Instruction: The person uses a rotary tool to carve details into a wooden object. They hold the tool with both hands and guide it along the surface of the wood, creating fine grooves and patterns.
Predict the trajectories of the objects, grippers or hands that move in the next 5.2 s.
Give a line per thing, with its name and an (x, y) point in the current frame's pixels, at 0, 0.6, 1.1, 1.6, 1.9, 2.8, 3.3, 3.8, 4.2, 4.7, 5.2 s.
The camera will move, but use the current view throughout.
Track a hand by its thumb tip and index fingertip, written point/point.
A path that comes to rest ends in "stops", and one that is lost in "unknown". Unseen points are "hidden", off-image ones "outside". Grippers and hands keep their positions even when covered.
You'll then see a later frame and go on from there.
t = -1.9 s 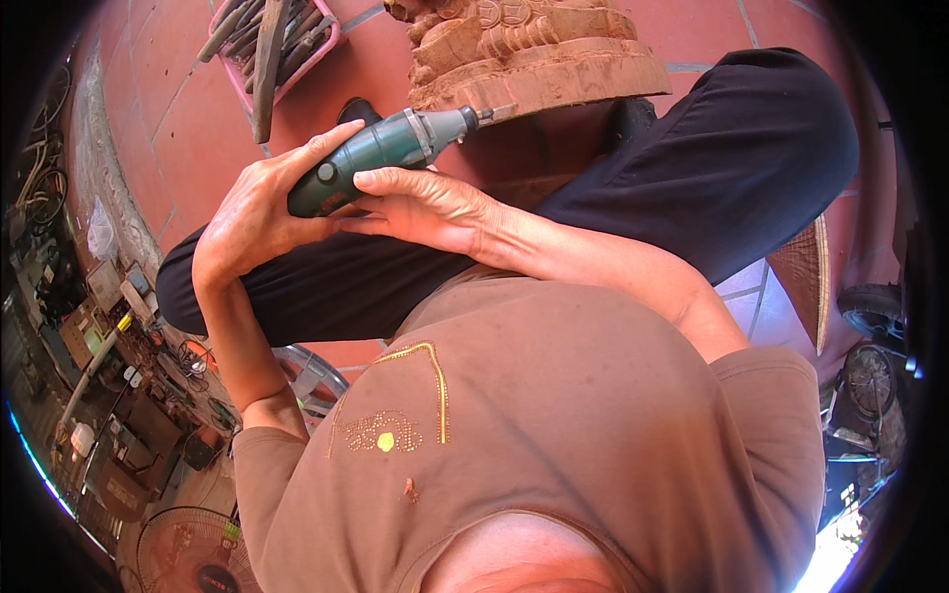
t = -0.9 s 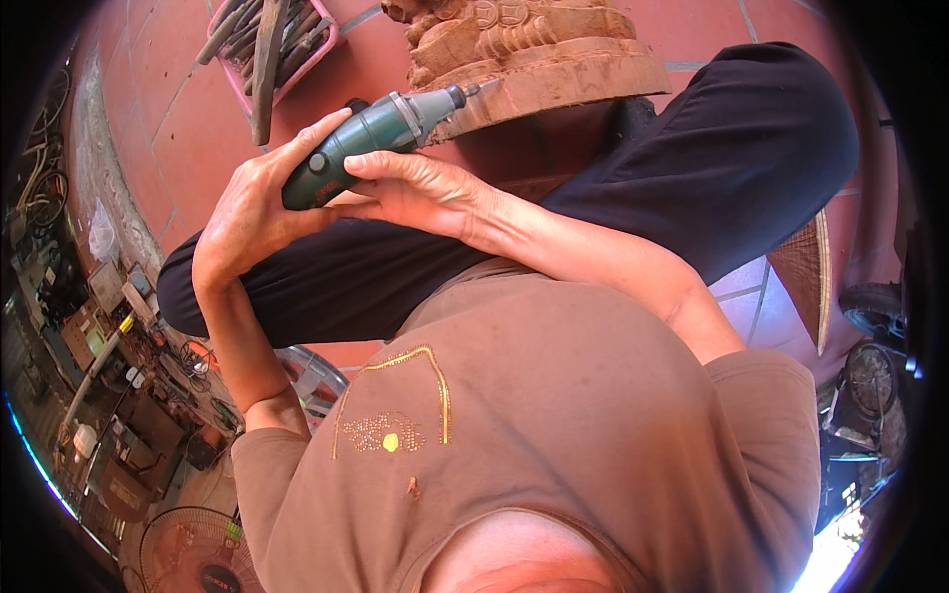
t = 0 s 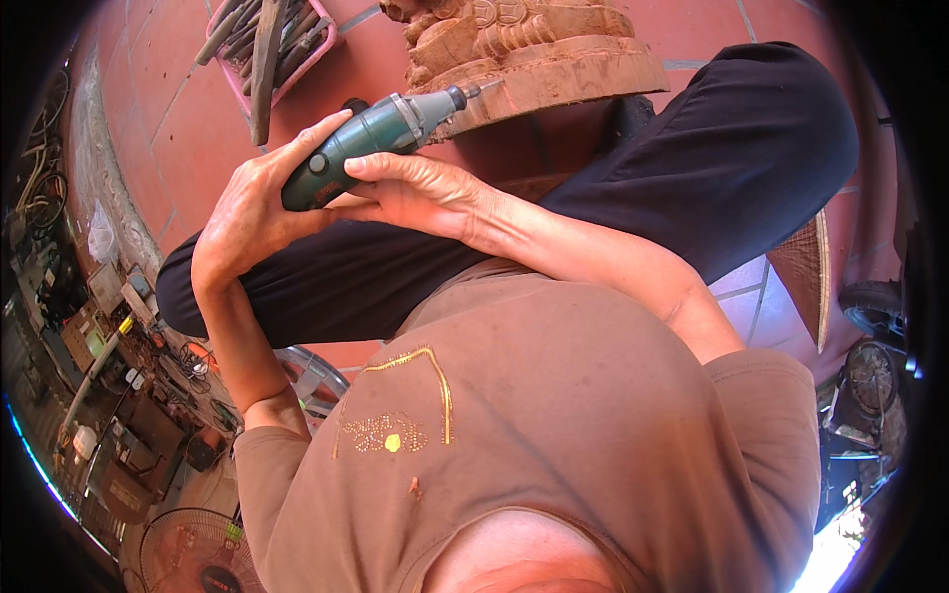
green rotary tool: (369, 141) (375, 148) (382, 157) (381, 161) (378, 160) (375, 154) (371, 150) (368, 145) stops
left hand: (318, 215)/(341, 112) (322, 222)/(349, 119) (325, 228)/(356, 125) (325, 232)/(358, 127) (322, 232)/(354, 126) (335, 225)/(354, 121) (338, 219)/(350, 118) (315, 219)/(341, 115) stops
right hand: (349, 164)/(322, 156) (354, 176)/(332, 164) (359, 184)/(334, 169) (357, 189)/(334, 170) (354, 189)/(333, 166) (352, 183)/(331, 165) (350, 177)/(329, 165) (347, 169)/(320, 163) unknown

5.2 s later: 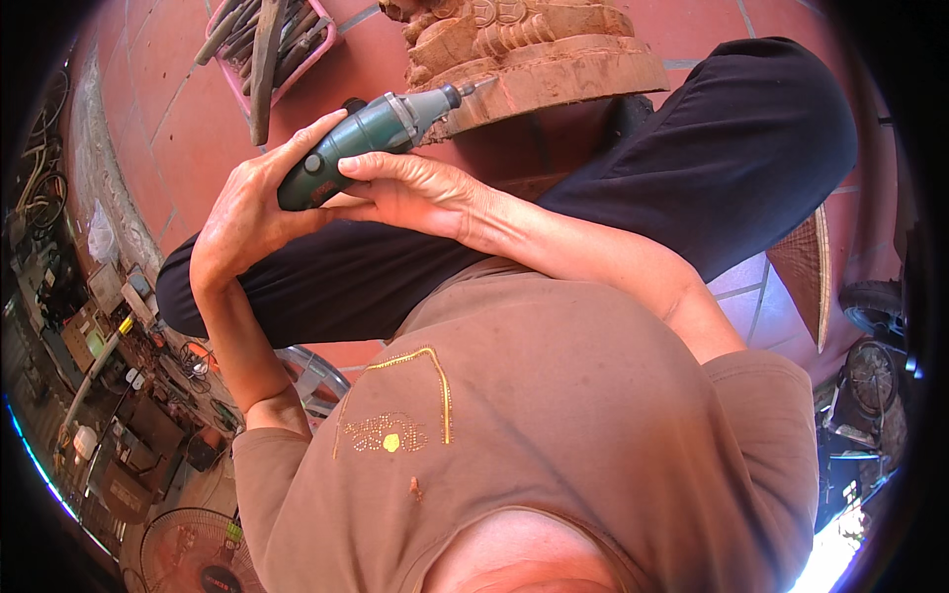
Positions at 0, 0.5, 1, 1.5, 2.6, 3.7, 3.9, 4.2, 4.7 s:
green rotary tool: (365, 138) (371, 144) (375, 153) (377, 158) (374, 151) (370, 143) (375, 147) (379, 153) (382, 160)
left hand: (316, 215)/(335, 111) (315, 218)/(339, 117) (322, 227)/(351, 122) (324, 231)/(355, 125) (329, 225)/(352, 119) (318, 218)/(342, 116) (319, 221)/(348, 119) (323, 226)/(353, 124) (327, 232)/(358, 127)
right hand: (343, 163)/(318, 156) (348, 171)/(321, 163) (351, 182)/(334, 166) (355, 186)/(333, 166) (352, 179)/(330, 163) (350, 167)/(324, 162) (352, 174)/(331, 164) (352, 184)/(342, 165) (358, 188)/(336, 168)

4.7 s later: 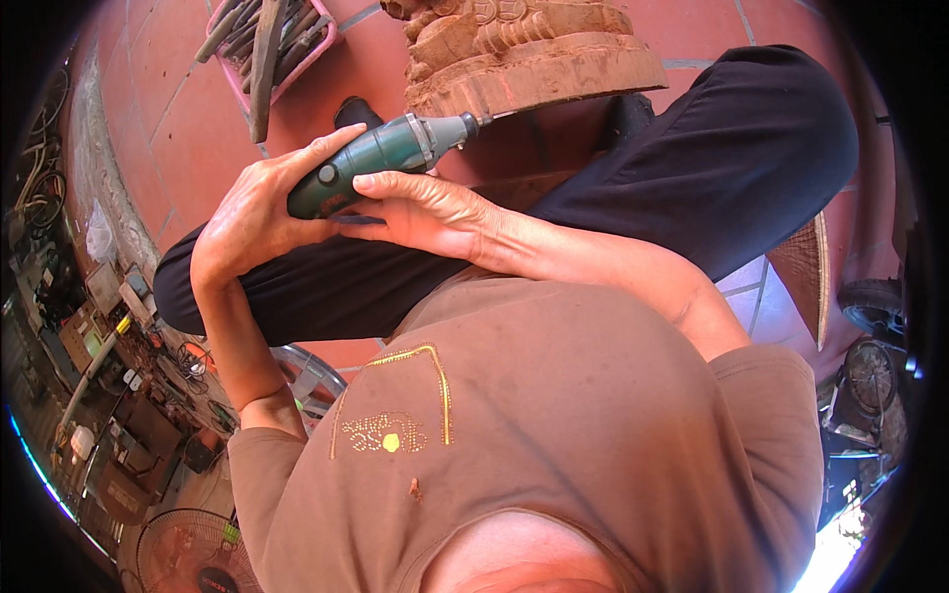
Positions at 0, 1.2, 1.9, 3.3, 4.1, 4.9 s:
green rotary tool: (381, 156) (373, 152) (376, 157) (370, 142) (367, 133) (377, 146)
left hand: (325, 227)/(358, 123) (333, 226)/(354, 120) (321, 229)/(353, 124) (315, 217)/(342, 114) (317, 211)/(337, 106) (322, 220)/(351, 116)
right hand: (357, 182)/(335, 164) (351, 180)/(331, 161) (351, 188)/(332, 165) (348, 167)/(322, 160) (346, 157)/(322, 147) (353, 173)/(333, 162)

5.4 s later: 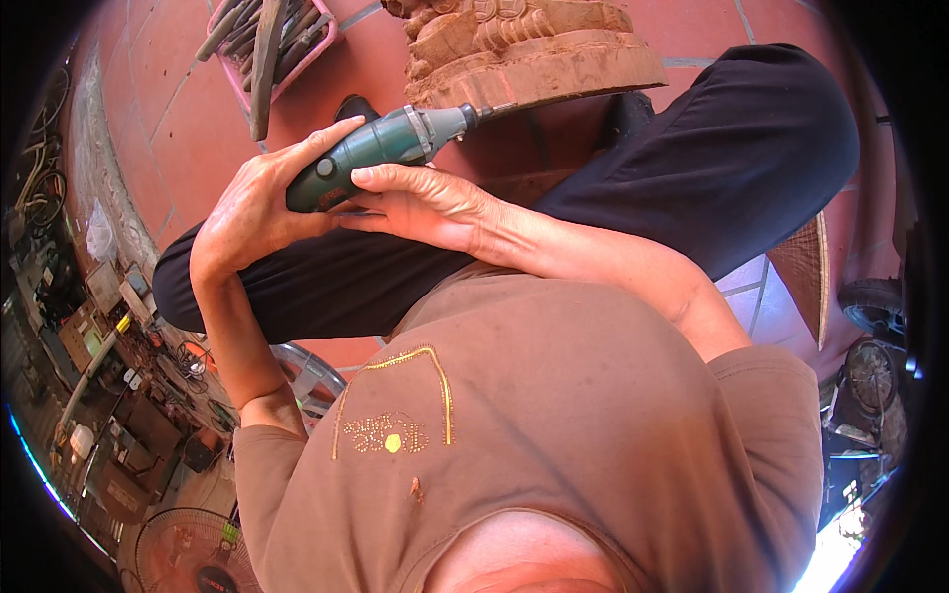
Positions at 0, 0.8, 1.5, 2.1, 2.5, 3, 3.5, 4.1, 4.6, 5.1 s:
green rotary tool: (380, 148) (371, 138) (379, 150) (373, 143) (368, 135) (365, 128) (371, 139) (400, 138) stops
left hand: (325, 222)/(356, 118) (316, 216)/(346, 112) (323, 223)/(355, 118) (320, 217)/(348, 114) (312, 211)/(338, 106) (315, 205)/(338, 98) (317, 213)/(342, 105) (351, 212)/(377, 101) (360, 208)/(386, 98) (347, 208)/(386, 99)
right hand: (357, 175)/(334, 162) (350, 167)/(325, 158) (353, 181)/(341, 158) (350, 173)/(333, 159) (346, 161)/(319, 153) (343, 153)/(318, 146) (347, 168)/(320, 157) (375, 169)/(347, 149) (383, 162)/(352, 143) (385, 164)/(353, 143)

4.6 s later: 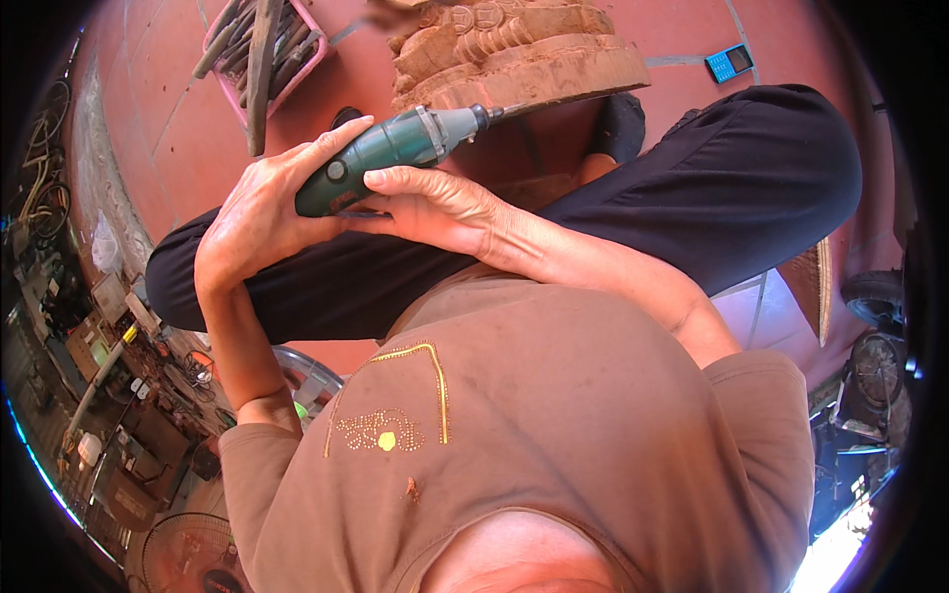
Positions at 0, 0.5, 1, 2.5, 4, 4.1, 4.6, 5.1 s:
green rotary tool: (390, 150) (391, 150) (393, 149) (389, 141) (380, 128) stops
left hand: (350, 222)/(370, 116) (338, 223)/(370, 116) (341, 224)/(372, 115) (337, 216)/(363, 108) (324, 204)/(352, 96) stops

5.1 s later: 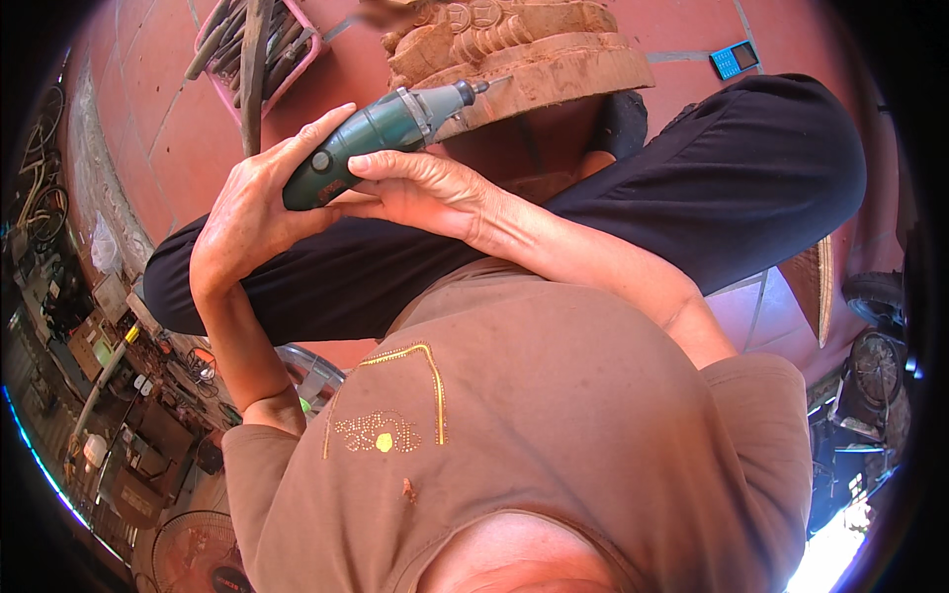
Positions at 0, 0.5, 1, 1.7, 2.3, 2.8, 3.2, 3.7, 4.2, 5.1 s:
green rotary tool: (375, 135) (378, 141) (382, 149) (387, 155) (384, 150) (381, 140) (383, 147) (388, 154) (390, 146) (392, 154)
left hand: (326, 213)/(346, 103) (327, 217)/(350, 109) (334, 226)/(356, 116) (338, 232)/(363, 122) (333, 227)/(356, 120) (340, 215)/(354, 111) (347, 224)/(350, 125) (354, 227)/(357, 131) (355, 220)/(360, 121) (357, 227)/(363, 129)
right hand: (352, 165)/(328, 143) (355, 170)/(331, 155) (358, 180)/(335, 161) (365, 186)/(340, 163) (362, 181)/(335, 162) (359, 172)/(332, 153) (359, 188)/(340, 164) (371, 194)/(347, 169) stops

